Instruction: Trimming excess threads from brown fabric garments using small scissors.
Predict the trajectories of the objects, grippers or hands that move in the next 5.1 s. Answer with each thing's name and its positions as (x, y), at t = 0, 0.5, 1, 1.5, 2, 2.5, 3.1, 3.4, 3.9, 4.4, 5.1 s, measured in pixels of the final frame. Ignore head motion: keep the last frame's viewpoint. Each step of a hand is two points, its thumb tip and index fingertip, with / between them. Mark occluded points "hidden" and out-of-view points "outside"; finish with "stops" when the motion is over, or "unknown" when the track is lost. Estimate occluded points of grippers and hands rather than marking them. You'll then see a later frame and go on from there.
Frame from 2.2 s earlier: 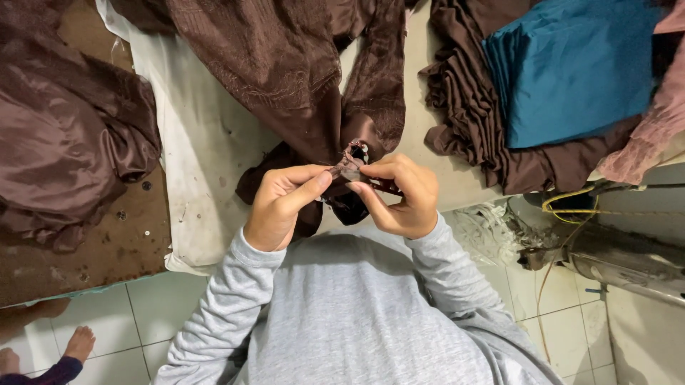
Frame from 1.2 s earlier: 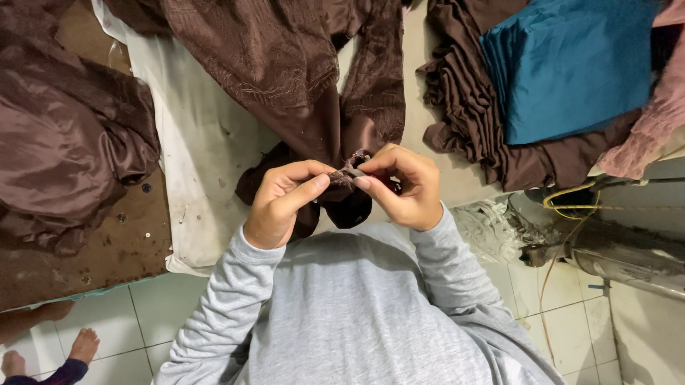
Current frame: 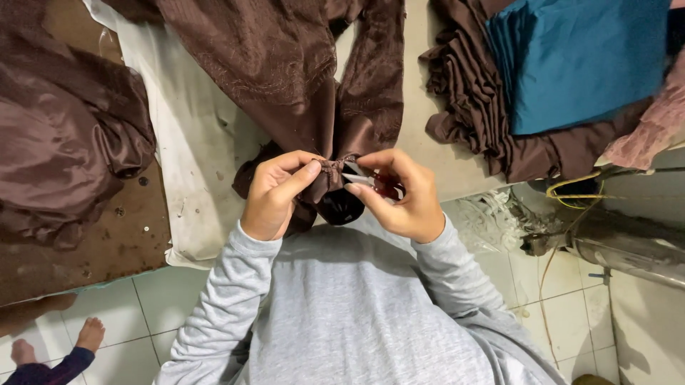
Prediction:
brown satin dress with beaded collar: (308, 86) (308, 94) (308, 97) (297, 100) (299, 98) (299, 95) (293, 97) (293, 98) (298, 95) (266, 111) (263, 104)
small red-handled thread snips: (375, 181) (370, 186) (370, 187) (363, 194) (359, 199) (356, 190) (356, 198) (347, 198) (351, 167) (326, 175) (357, 143)
left hand: (319, 162)/(329, 165) (320, 175)/(335, 174) (337, 192)/(341, 187) (318, 186)/(323, 185) (319, 187)/(328, 186) (319, 188)/(328, 189) (304, 181)/(309, 180) (303, 186)/(312, 185) (294, 182)/(302, 182) (260, 200)/(254, 190) (252, 191)/(244, 186)
right hand: (352, 184)/(359, 158) (351, 179)/(354, 169) (338, 182)/(337, 178) (346, 197)/(344, 165) (338, 193)/(340, 183) (324, 187)/(325, 183) (335, 193)/(338, 169) (320, 193)/(325, 180) (316, 182)/(317, 169) (301, 173)/(290, 158) (339, 132)/(320, 140)

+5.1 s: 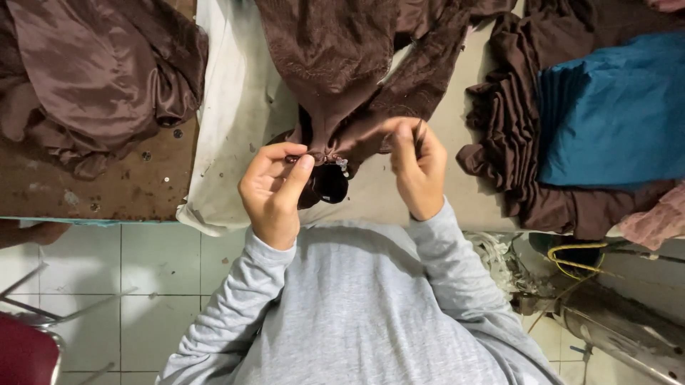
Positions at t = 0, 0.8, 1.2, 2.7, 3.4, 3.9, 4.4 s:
brown satin dress with beaded collar: (345, 80) (354, 84) (357, 82) (354, 96) (356, 93) (355, 87) (358, 87)
small red-handled thread snips: (418, 139) (377, 168) (400, 164) (397, 168) (397, 175) (406, 180) (396, 184)
left hand: (308, 158)/(301, 152) (334, 167)/(322, 152) (344, 152)/(340, 155) (362, 187)/(366, 183) (361, 182)/(358, 165) (354, 159)/(360, 167) (361, 169)/(368, 171)
right hand: (405, 124)/(383, 129) (348, 157)/(358, 149) (369, 162)/(366, 164) (366, 168)/(364, 168) (370, 174)/(366, 171) (386, 177)/(389, 147) (374, 181)/(385, 162)

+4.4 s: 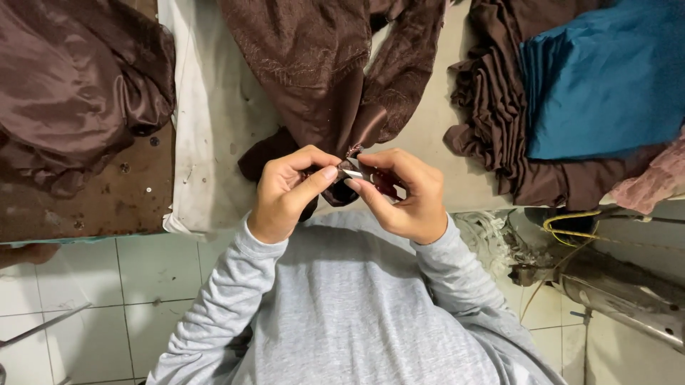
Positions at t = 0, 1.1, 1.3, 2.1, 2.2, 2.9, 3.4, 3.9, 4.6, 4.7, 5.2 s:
brown satin dress with beaded collar: (324, 81) (323, 82) (322, 79) (312, 65) (310, 62) (284, 47) (254, 21) outside outside outside outside
small red-handled thread snips: (375, 180) (385, 163) (403, 150) (351, 174) (354, 172) (327, 180) (302, 129) (349, 50) (347, 83) (349, 81) (336, 116)
left hand: (336, 168)/(344, 169) (342, 169)/(344, 163) (333, 160)/(339, 158) (318, 169)/(324, 163) (314, 167)/(324, 162) (273, 166)/(292, 154) (238, 160)/(243, 140) (105, 30)/(127, 29) (293, 134)/(281, 80) (286, 95)/(287, 86) (169, 62)/(183, 70)
right hand: (351, 179)/(361, 158) (350, 159)/(354, 159) (383, 136)/(376, 100) (329, 170)/(333, 151) (331, 167)/(333, 148) (302, 181)/(309, 153) (265, 144)/(268, 130) (322, 45)/(332, 36) (317, 76)/(321, 78) (317, 76)/(323, 71) (304, 118)/(320, 90)

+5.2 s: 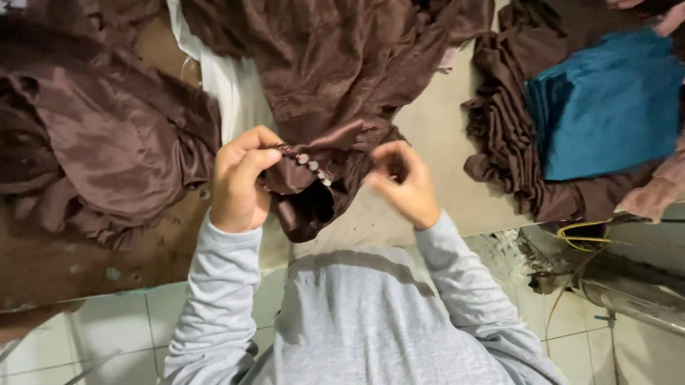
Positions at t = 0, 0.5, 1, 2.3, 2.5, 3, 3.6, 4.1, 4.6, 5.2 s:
brown satin dress with beaded collar: (334, 94) (345, 90) (356, 96) (373, 99) (371, 103) (354, 107) (327, 100) (327, 94) (321, 106) (327, 118)
small red-handled thread snips: (392, 171) (405, 170) (418, 171) (424, 194) (431, 183) (408, 204) (433, 114) (393, 128) (454, 172) (490, 212)
left hand: (277, 153)/(283, 156) (263, 159)/(265, 166) (367, 182)/(378, 151) (384, 192)/(391, 188) (383, 193)/(388, 187) (306, 215)/(312, 201) (265, 247)/(259, 218) (335, 183)/(317, 147) (344, 160)/(339, 147) (315, 152)/(320, 141)
right hand: (365, 175)/(375, 150) (392, 170)/(391, 183) (402, 171)/(411, 189) (401, 189)/(405, 182) (392, 211)/(402, 150) (390, 211)/(397, 220) (417, 94)/(434, 108) (381, 130)/(384, 124) (443, 161)/(444, 152) (477, 216)/(475, 219)

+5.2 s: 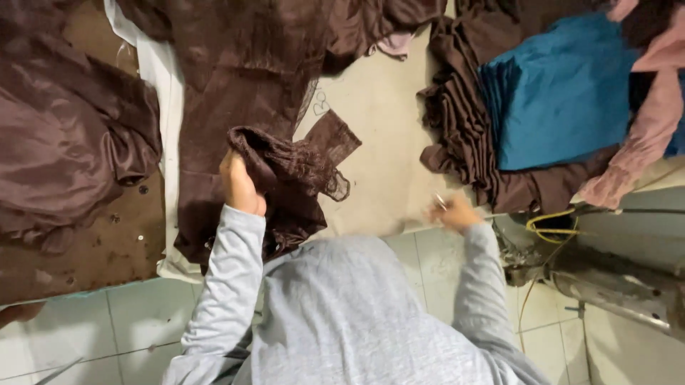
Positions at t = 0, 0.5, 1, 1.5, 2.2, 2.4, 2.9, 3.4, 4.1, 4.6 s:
brown satin dress with beaded collar: (257, 107) (258, 113) (254, 117) (246, 121) (247, 128) (246, 128) (248, 128) (256, 128) (255, 116) (250, 117)
small red-handled thread snips: (443, 205) (352, 171) (334, 182) (325, 180) (325, 183) (328, 184) (334, 190) (507, 85) (342, 117) (350, 178)
left hand: (245, 144)/(251, 132) (263, 140)/(270, 133) (274, 178)/(274, 165) (290, 181)/(293, 181) (244, 148)/(276, 148) (242, 145)/(271, 147) (208, 165)/(229, 157) (189, 211)/(170, 204) (266, 177)/(256, 173) (284, 151)/(288, 139)
right hand: (430, 210)/(428, 212) (328, 187)/(326, 140) (313, 184)/(321, 188) (306, 174)/(308, 178) (318, 150)/(308, 167) (291, 184)/(302, 182) (323, 168)/(329, 178) (492, 74)/(518, 68) (328, 121)/(336, 120) (326, 177)/(323, 171)

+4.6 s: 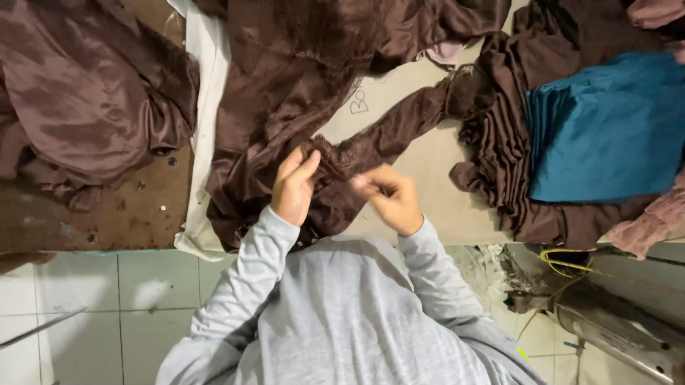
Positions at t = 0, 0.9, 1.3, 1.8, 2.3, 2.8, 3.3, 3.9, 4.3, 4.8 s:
brown satin dress with beaded collar: (291, 112) (288, 117) (288, 118) (284, 117) (267, 121) (260, 116) (259, 109) (256, 114) (264, 115) (270, 115)
small red-handled thread snips: (382, 189) (370, 187) (376, 177) (352, 178) (340, 206) (345, 224) (339, 208) (342, 193) (360, 167) (359, 169)
left hand: (319, 151)/(325, 140) (252, 144)/(276, 168) (262, 136)/(285, 192) (295, 163)/(289, 134) (313, 188)/(314, 178) (288, 185)/(293, 181) (295, 184)/(299, 180) (301, 172)/(303, 166) (293, 165)/(298, 153) (301, 159)/(310, 165)
right hand: (357, 185)/(355, 178) (363, 163)/(369, 174) (340, 189)/(381, 128) (333, 160)/(340, 181) (323, 206)/(320, 190) (353, 191)/(322, 178) (318, 195)/(313, 169) (299, 203)/(312, 157) (349, 145)/(344, 153) (343, 149)/(340, 154)

